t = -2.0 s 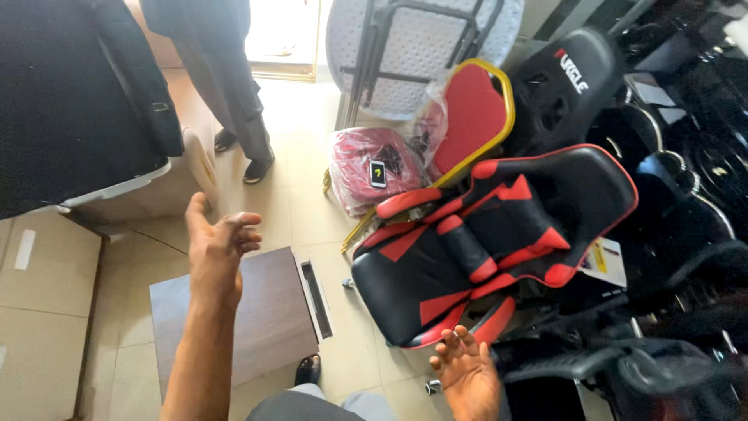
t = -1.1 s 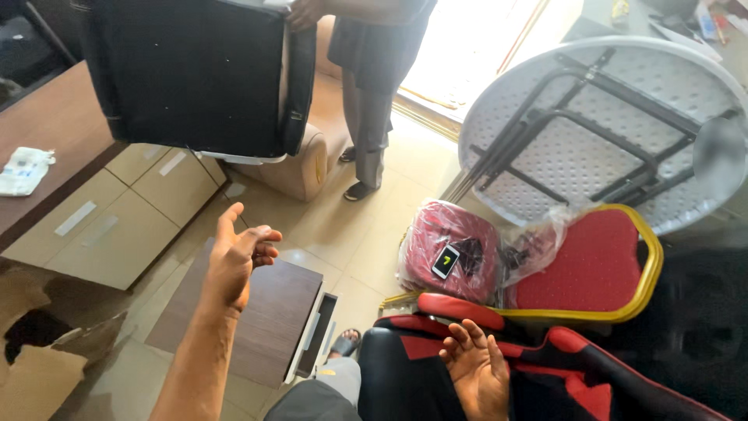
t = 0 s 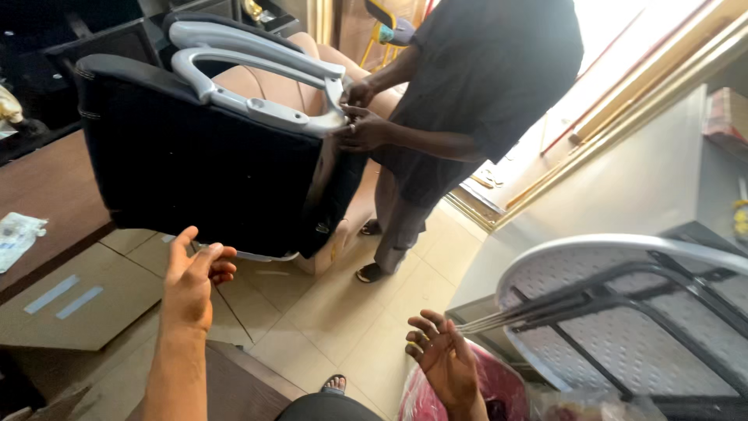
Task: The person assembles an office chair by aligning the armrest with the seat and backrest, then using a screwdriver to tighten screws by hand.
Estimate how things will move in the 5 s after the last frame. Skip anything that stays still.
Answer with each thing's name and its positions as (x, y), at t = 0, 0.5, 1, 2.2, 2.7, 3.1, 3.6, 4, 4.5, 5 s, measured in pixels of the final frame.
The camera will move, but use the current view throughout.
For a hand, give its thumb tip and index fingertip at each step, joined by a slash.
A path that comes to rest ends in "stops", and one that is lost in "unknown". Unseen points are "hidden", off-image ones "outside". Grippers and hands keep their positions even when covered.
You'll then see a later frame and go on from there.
black office chair with silver armrests: (216, 152) (216, 152) (216, 152) (216, 152) (217, 165) (219, 168) (217, 169) (219, 171) (219, 177) (215, 171)
left hand: (218, 247)/(196, 229) (170, 232)/(159, 222) (186, 156)/(181, 154) (244, 64)/(250, 64) (332, 118)/(335, 129) (336, 132)/(337, 143) (334, 131)/(337, 141) (335, 131)/(340, 141) (336, 139)/(341, 151) (334, 130)/(339, 140)
right hand: (452, 323)/(425, 314) (385, 199)/(364, 203) (372, 103)/(360, 107) (350, 120)/(351, 123) (345, 117)/(348, 121) (350, 121)/(353, 123) (352, 116)/(351, 114) (340, 115)/(348, 119) (338, 120)/(340, 123) (328, 117)/(332, 120)

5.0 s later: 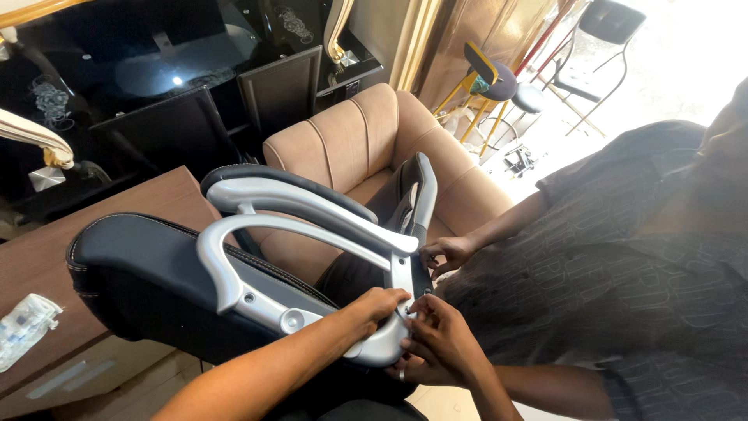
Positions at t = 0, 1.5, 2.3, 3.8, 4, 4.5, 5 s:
small silver bolt: (410, 313) (437, 287) (430, 271) (439, 281) stops
right hand: (406, 322)/(410, 317) (441, 284)/(439, 284) (425, 276)/(437, 294) (431, 282)/(425, 287) (434, 285)/(430, 279) (440, 287)/(441, 277) (437, 286)/(438, 274)

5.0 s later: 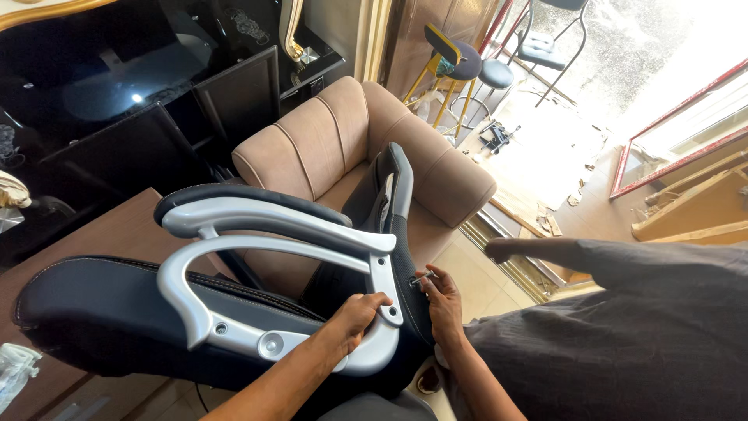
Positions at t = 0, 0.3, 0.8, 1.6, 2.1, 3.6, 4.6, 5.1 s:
right hand: (423, 278)/(423, 265) (422, 279)/(422, 269) (416, 275)/(425, 281) (420, 284)/(418, 277) stops

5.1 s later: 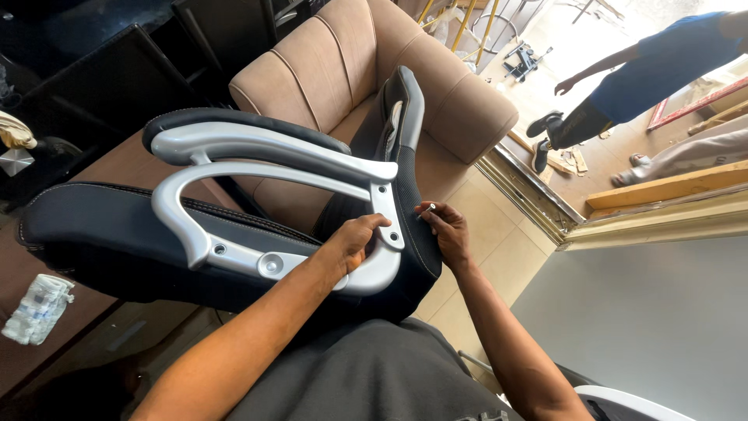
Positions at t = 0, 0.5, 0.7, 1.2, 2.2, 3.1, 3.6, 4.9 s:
right hand: (425, 213)/(423, 205) (421, 208)/(429, 211) (427, 214)/(425, 207) (420, 207)/(425, 210) (421, 208)/(418, 203) (422, 212)/(420, 208) (420, 198)/(435, 223) (412, 204)/(432, 221)

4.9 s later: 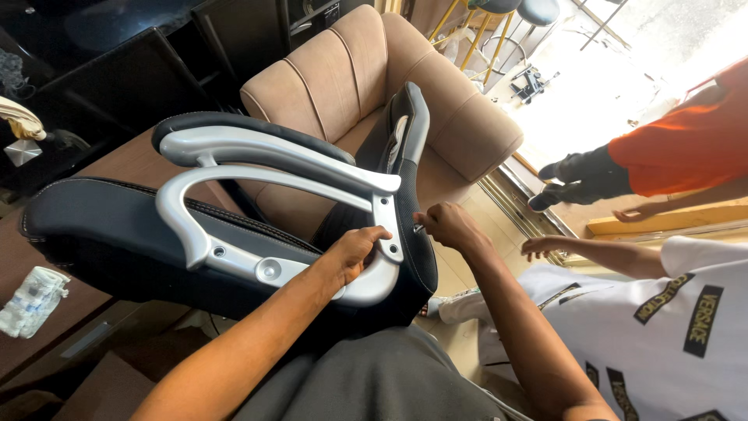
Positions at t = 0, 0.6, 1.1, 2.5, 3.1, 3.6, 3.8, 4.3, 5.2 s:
small silver bolt: (418, 227) (418, 227) (428, 229) (402, 251) (396, 240) (389, 228) (386, 226) (389, 222) (389, 220)
left hand: (389, 233)/(392, 238) (388, 234)/(391, 241) (388, 232)/(390, 241) (398, 255)/(400, 252) (385, 238)/(388, 249) (379, 225)/(382, 237) stops
right hand: (414, 215)/(434, 233) (410, 227)/(431, 231) (421, 232)/(421, 228) (405, 251)/(404, 250) (435, 227)/(431, 226) (416, 245)/(404, 225) (404, 247)/(396, 229) (383, 262)/(402, 216) (381, 291)/(408, 237)

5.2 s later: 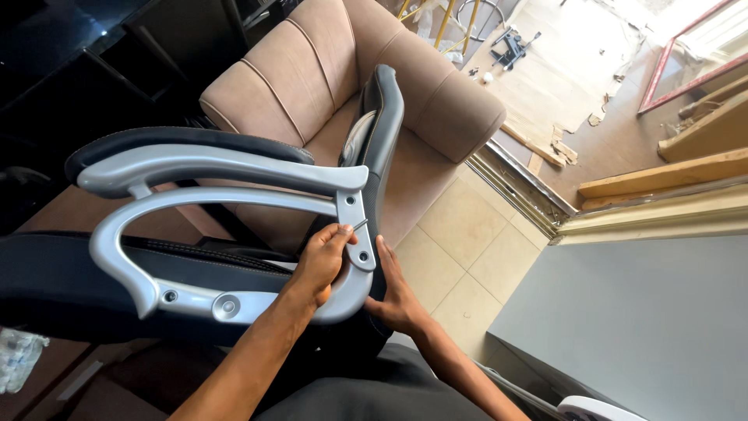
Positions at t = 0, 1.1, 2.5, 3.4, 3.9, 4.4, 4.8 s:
black office chair with silver armrests: (210, 264) (219, 255) (254, 232) (240, 228) stops
small silver bolt: (359, 226) (358, 214) (359, 177) (376, 188) (372, 206) (374, 214) (363, 220)
left hand: (348, 228)/(353, 245) (347, 217)/(356, 232) (348, 182)/(357, 199) (360, 194)/(369, 214) (359, 209)/(366, 227) (360, 208)/(362, 231) (353, 211)/(347, 237)
right hand: (362, 299)/(384, 239) (362, 281)/(390, 233) (405, 252)/(392, 190) (410, 239)/(397, 185) (403, 265)/(403, 207) (390, 276)/(396, 225) (385, 266)/(373, 207)

